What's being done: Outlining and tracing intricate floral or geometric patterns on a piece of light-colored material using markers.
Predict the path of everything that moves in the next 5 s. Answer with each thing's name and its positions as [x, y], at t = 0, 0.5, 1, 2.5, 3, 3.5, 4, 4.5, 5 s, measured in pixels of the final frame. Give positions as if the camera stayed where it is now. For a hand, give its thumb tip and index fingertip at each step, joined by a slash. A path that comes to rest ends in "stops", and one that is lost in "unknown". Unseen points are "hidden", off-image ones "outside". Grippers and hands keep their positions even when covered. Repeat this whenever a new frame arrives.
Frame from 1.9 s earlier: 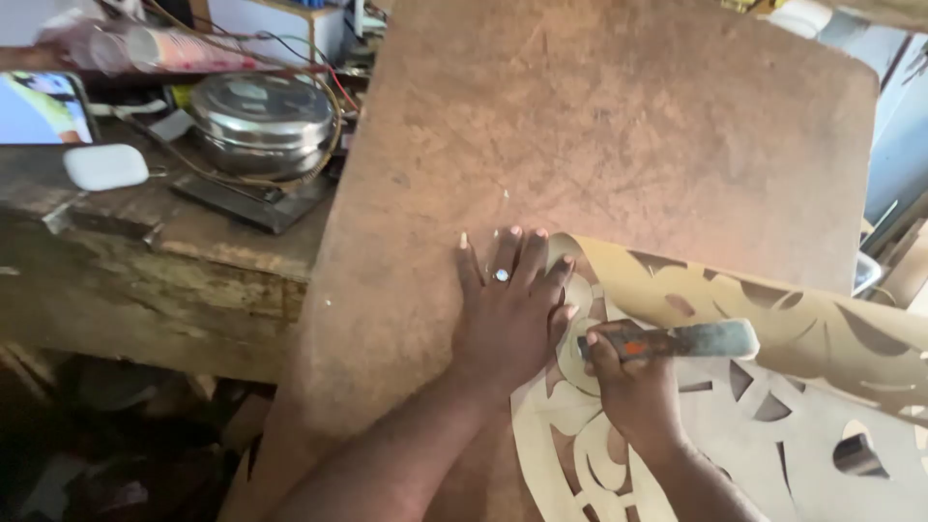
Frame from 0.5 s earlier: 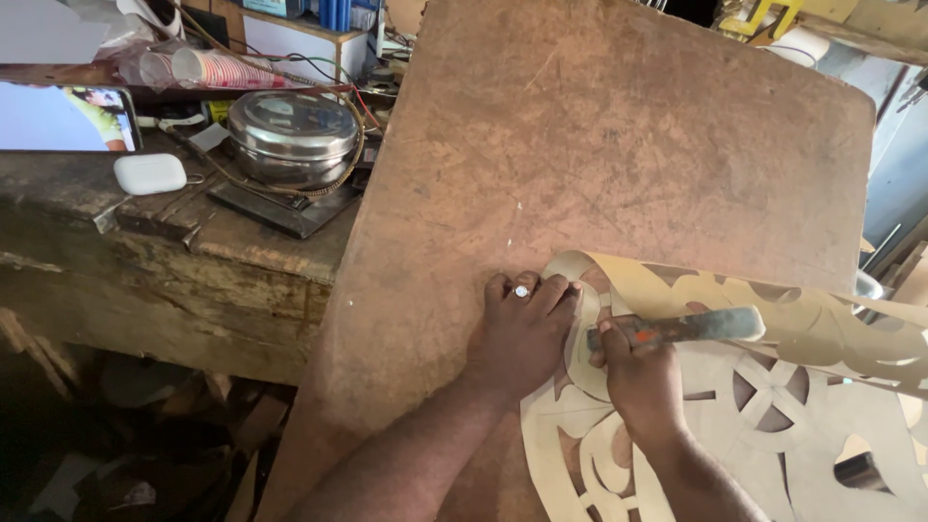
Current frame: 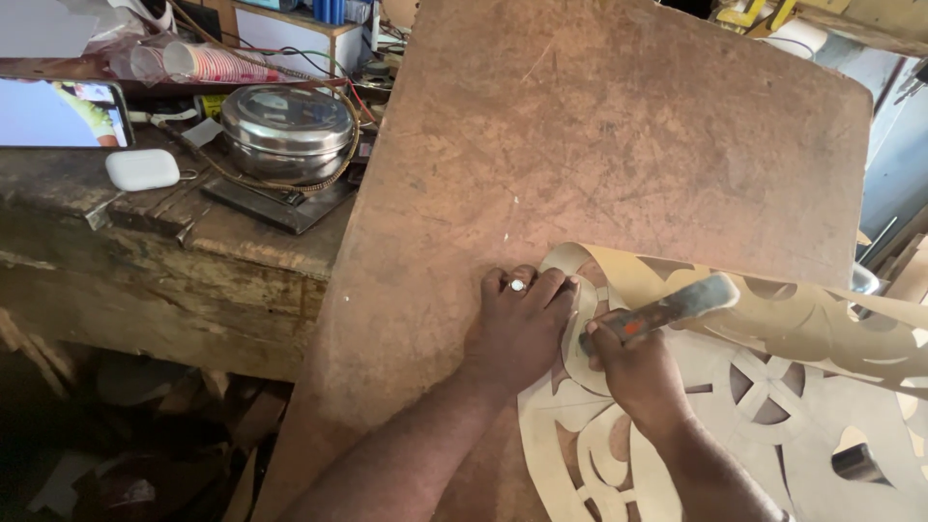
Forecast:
flat steel cutting knife with orange mark: [661, 315] [668, 325] [675, 335] stops
right hand: [593, 327]/[593, 347] [600, 343]/[598, 348] [602, 345]/[602, 337] [596, 330]/[594, 325] stops

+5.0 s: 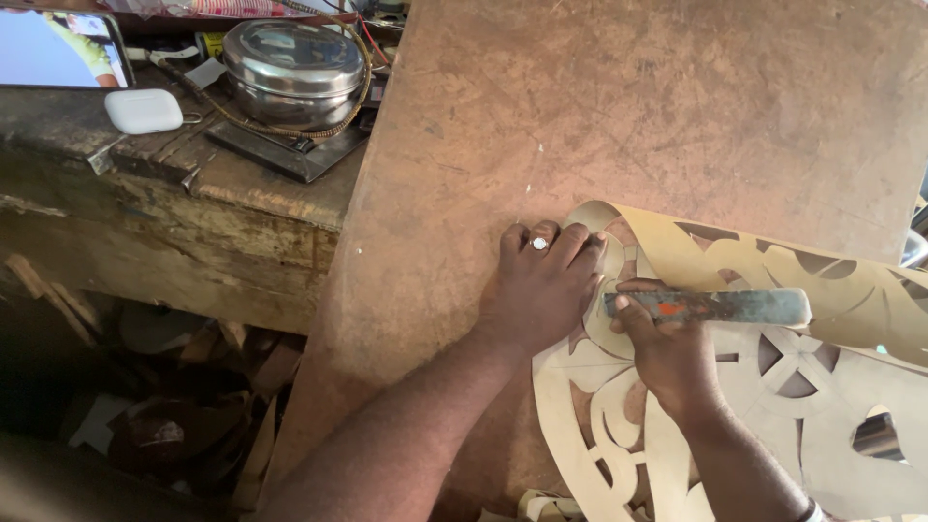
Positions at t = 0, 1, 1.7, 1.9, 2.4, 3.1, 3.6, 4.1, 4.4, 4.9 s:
flat steel cutting knife with orange mark: [706, 306] [707, 295] [698, 282] [684, 278] [664, 270] [663, 284] [693, 319] [744, 340] [911, 324] [880, 273]
round beige cut-out paper stencil: [771, 364] [771, 364] [771, 364] [771, 364] [771, 364] [771, 364] [771, 364] [771, 364] [778, 366] [792, 374]
left hand: [596, 280]/[597, 237] [592, 282]/[593, 239] [591, 279]/[594, 237] [593, 277]/[596, 236] [591, 281]/[595, 244] [595, 287]/[597, 251] [594, 293]/[596, 257] [602, 357]/[605, 255] [610, 363]/[611, 258] [614, 356]/[613, 257]
right hand: [620, 301]/[619, 294] [625, 288]/[623, 293] [620, 288]/[616, 291] [612, 298]/[612, 308] [608, 310]/[610, 309] [607, 317]/[605, 315] [615, 319]/[614, 316] [661, 333]/[655, 325] [822, 265]/[806, 244] [845, 211]/[846, 163]

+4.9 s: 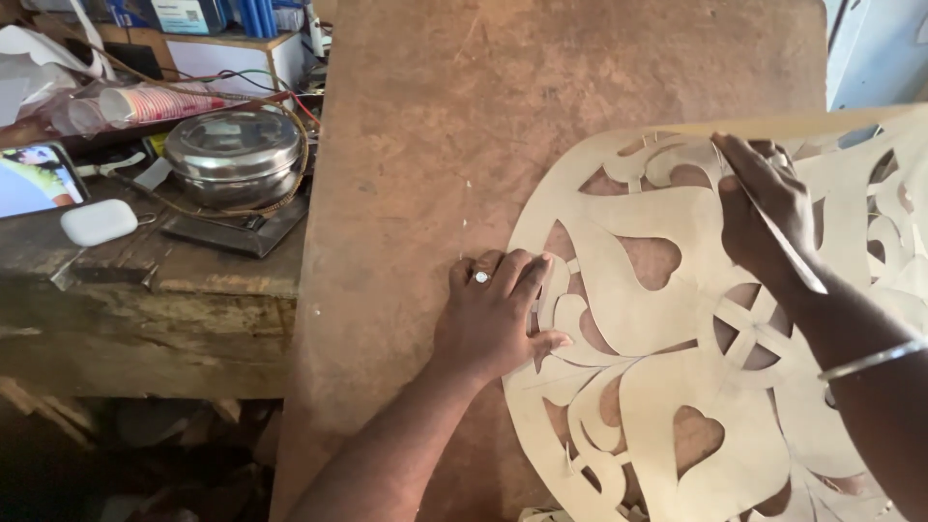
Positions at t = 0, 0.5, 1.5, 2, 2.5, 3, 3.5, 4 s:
flat steel cutting knife with orange mark: [773, 225] [707, 219] [712, 181] [732, 223] [689, 263] [669, 255] [497, 235] [297, 232]
round beige cut-out paper stencil: [732, 331] [732, 328] [728, 307] [705, 311] [694, 322] [663, 286] [686, 316] [695, 328]
left hand: [565, 346]/[544, 256] [557, 337]/[541, 276] [569, 456]/[543, 414] unknown
right hand: [732, 177]/[721, 136] [672, 191]/[657, 155] [708, 160]/[713, 117] [716, 188]/[725, 150] [678, 217]/[683, 176] [666, 227]/[662, 182] [669, 215]/[684, 172] [676, 216]/[685, 172]

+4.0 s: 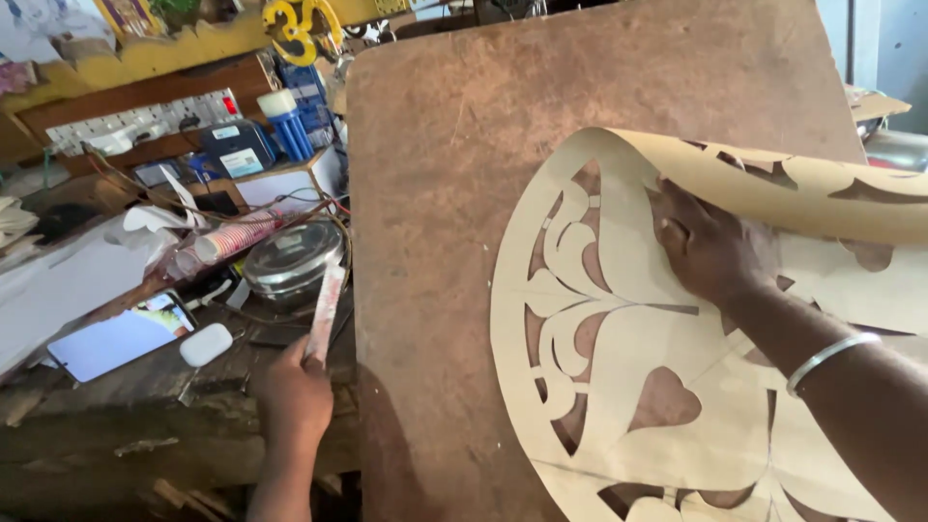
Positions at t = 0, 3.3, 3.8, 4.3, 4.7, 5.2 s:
flat steel cutting knife with orange mark: [322, 322] [343, 346] stops
round beige cut-out paper stencil: [732, 334] [749, 340] [747, 338] [747, 333] [753, 326] [755, 322]
grey marker pen with blue end: hidden hidden hidden [453, 441] [658, 265] [700, 263]
right hand: [669, 225]/[664, 181] [675, 228]/[671, 194] [676, 227]/[669, 194] [669, 223]/[659, 178] [692, 253]/[681, 227] [714, 246]/[685, 258]

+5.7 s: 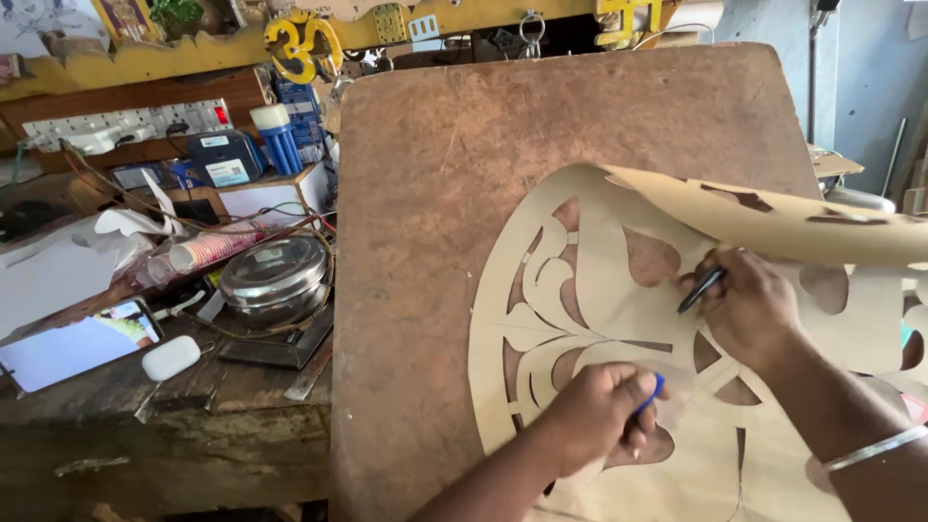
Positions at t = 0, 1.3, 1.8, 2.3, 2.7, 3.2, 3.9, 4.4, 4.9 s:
round beige cut-out paper stencil: [718, 362] [639, 290] [582, 267] [581, 266] [581, 266] [581, 266] [581, 266] [581, 266] [610, 286]
grey marker pen with blue end: [708, 283] [597, 316] [569, 294] [545, 297] [546, 301] [545, 298] [546, 297] [571, 295] [658, 315]
blue marker cap: [651, 391] [538, 176] [529, 164] stops
left hand: [649, 378]/[659, 399] [545, 188]/[560, 176] [528, 183]/[548, 173] [539, 189]/[549, 173] stops
right hand: [723, 252]/[720, 265] [589, 325]/[571, 319] [539, 304]/[537, 294] [518, 306]/[513, 291] [517, 308]/[515, 293] [516, 305]/[514, 288] [517, 301]/[517, 289] [543, 299]/[537, 285] [632, 332]/[633, 289]

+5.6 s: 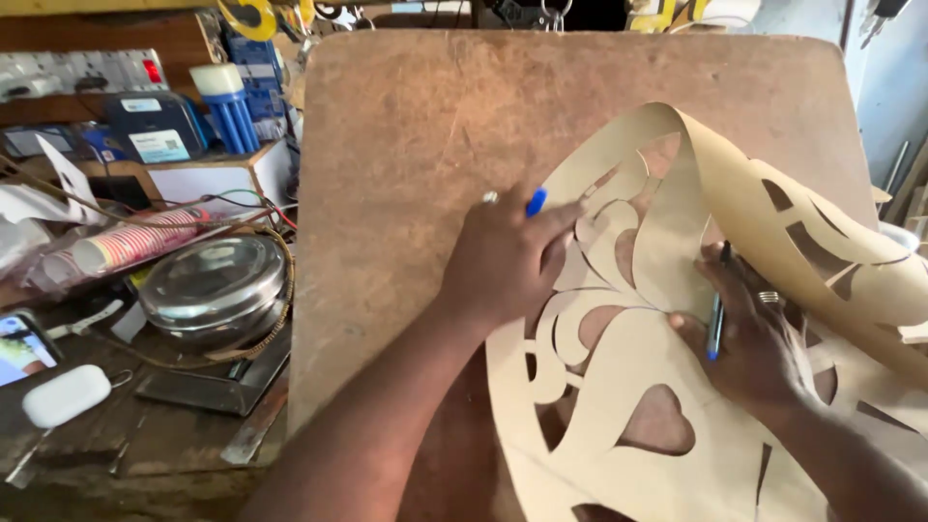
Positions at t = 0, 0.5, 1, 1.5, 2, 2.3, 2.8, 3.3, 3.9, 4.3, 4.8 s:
round beige cut-out paper stencil: [740, 355] [771, 358] [783, 369] [748, 354] [730, 350] stops
grey marker pen with blue end: [718, 307] [752, 294] [731, 375] [658, 343] [644, 345] [643, 343] [641, 343] [641, 340] [641, 398] [637, 419] [632, 423]
blue marker cap: [535, 203] [468, 430] [512, 385] [504, 384] stops
left hand: [565, 240]/[583, 206] [565, 479]/[501, 381] [559, 419]/[535, 361] [550, 412]/[528, 352] [548, 403]/[525, 346] [548, 402]/[526, 346] [548, 407]/[525, 346] [548, 405]/[525, 348] [536, 399]/[526, 343] [521, 397]/[526, 343] [523, 398]/[527, 342]
right hand: [674, 321]/[706, 262] [707, 298]/[741, 248] [691, 369]/[675, 332] [620, 346]/[616, 328] [607, 348]/[603, 330] [606, 348]/[601, 327] [607, 344]/[602, 324] [605, 339]/[601, 321] [601, 402]/[598, 385] [598, 425]/[593, 410] [595, 428]/[589, 414]

